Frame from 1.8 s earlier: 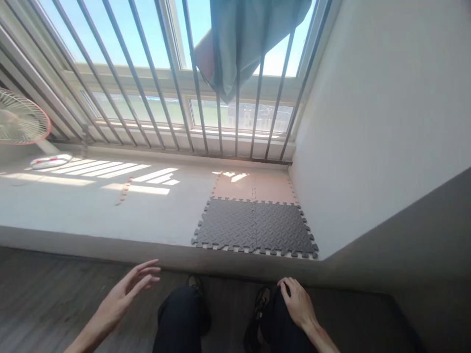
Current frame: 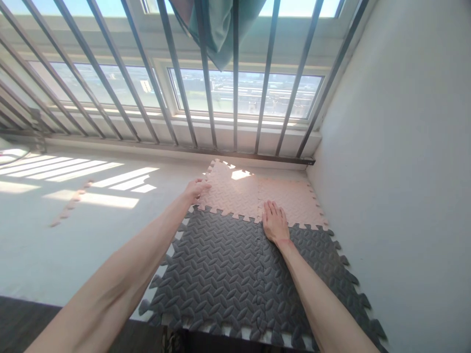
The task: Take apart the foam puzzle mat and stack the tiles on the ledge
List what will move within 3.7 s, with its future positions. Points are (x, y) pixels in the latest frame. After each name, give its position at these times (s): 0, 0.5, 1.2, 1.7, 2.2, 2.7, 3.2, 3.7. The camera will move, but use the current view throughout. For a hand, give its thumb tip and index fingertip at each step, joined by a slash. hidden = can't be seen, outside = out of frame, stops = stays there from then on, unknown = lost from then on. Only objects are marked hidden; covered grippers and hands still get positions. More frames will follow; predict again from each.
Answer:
pink foam puzzle tile: (230, 190) (231, 187) (234, 188) (229, 187) (228, 183) (224, 185) (228, 176) (221, 187)
left hand: (214, 186)/(208, 183) (218, 188)/(209, 180) (220, 185)/(215, 180) (215, 189)/(211, 182) (208, 193)/(206, 183) (213, 238)/(214, 222) (213, 237)/(213, 220) (253, 253)/(256, 232)
right hand: (265, 214)/(265, 203) (264, 214)/(264, 203) (268, 188)/(262, 183) (268, 199)/(265, 201) (265, 189)/(271, 174) (241, 170)/(244, 156) (246, 162)/(253, 148) (240, 172)/(241, 160)

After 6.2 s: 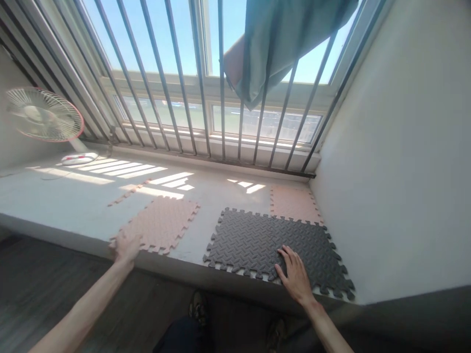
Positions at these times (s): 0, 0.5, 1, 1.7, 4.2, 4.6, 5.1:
dark gray foam puzzle tile: (242, 240) (243, 240) (244, 237) (248, 229) (158, 220) stops
left hand: (153, 231)/(145, 225) (217, 240)/(212, 238) (228, 232)/(219, 231) (242, 221)/(236, 212) (154, 232)/(144, 224) (244, 242)/(248, 230) (277, 201)/(271, 201)
right hand: (277, 264)/(278, 250) (278, 265)/(278, 249) (280, 263)/(278, 247) (281, 241)/(276, 227) (291, 263)/(287, 259) (312, 239)/(308, 232) (295, 236)/(294, 226)

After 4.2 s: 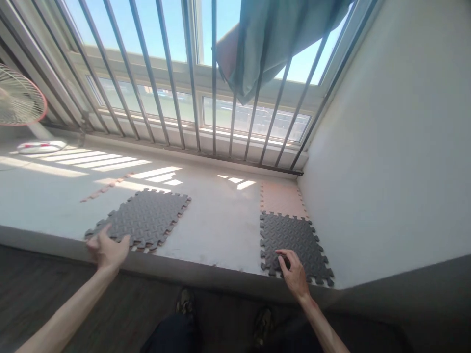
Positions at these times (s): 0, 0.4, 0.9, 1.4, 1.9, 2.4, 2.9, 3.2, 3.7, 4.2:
pink foam puzzle tile: (281, 197) (281, 197) (281, 197) (285, 192) (297, 186) (268, 183) (234, 247) (197, 263) (139, 225) (142, 221)
left hand: (138, 230)/(127, 221) (235, 238)/(240, 226) (268, 197)/(262, 197) (278, 192)/(269, 191) (286, 187)/(278, 184) (253, 186)/(245, 183) (185, 249)/(192, 251) (188, 287)/(177, 287) (134, 239)/(125, 239) (138, 256)/(125, 249)
right hand: (281, 256)/(277, 253) (299, 233)/(296, 226) (284, 230)/(284, 221) (278, 229)/(278, 217) (270, 227)/(273, 216) (284, 219)/(279, 216) (263, 253)/(257, 248) (244, 269)/(237, 261) (286, 303)/(279, 298) (286, 304)/(279, 303)

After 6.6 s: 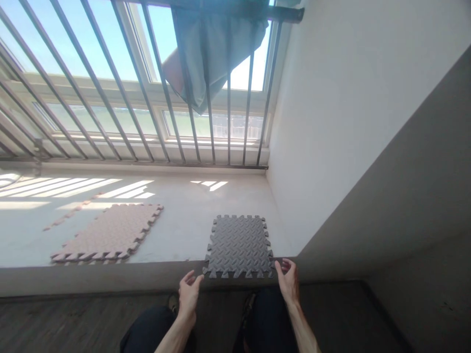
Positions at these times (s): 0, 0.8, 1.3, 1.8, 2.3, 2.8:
dark gray foam puzzle tile: (238, 246) (145, 237) (72, 235) (79, 234) (86, 233) hidden
left hand: (206, 271)/(200, 269) (165, 259)/(159, 257) (87, 253)/(83, 251) unknown
right hand: (276, 259)/(281, 258) (252, 287)/(253, 279) (246, 289)/(247, 284) stops

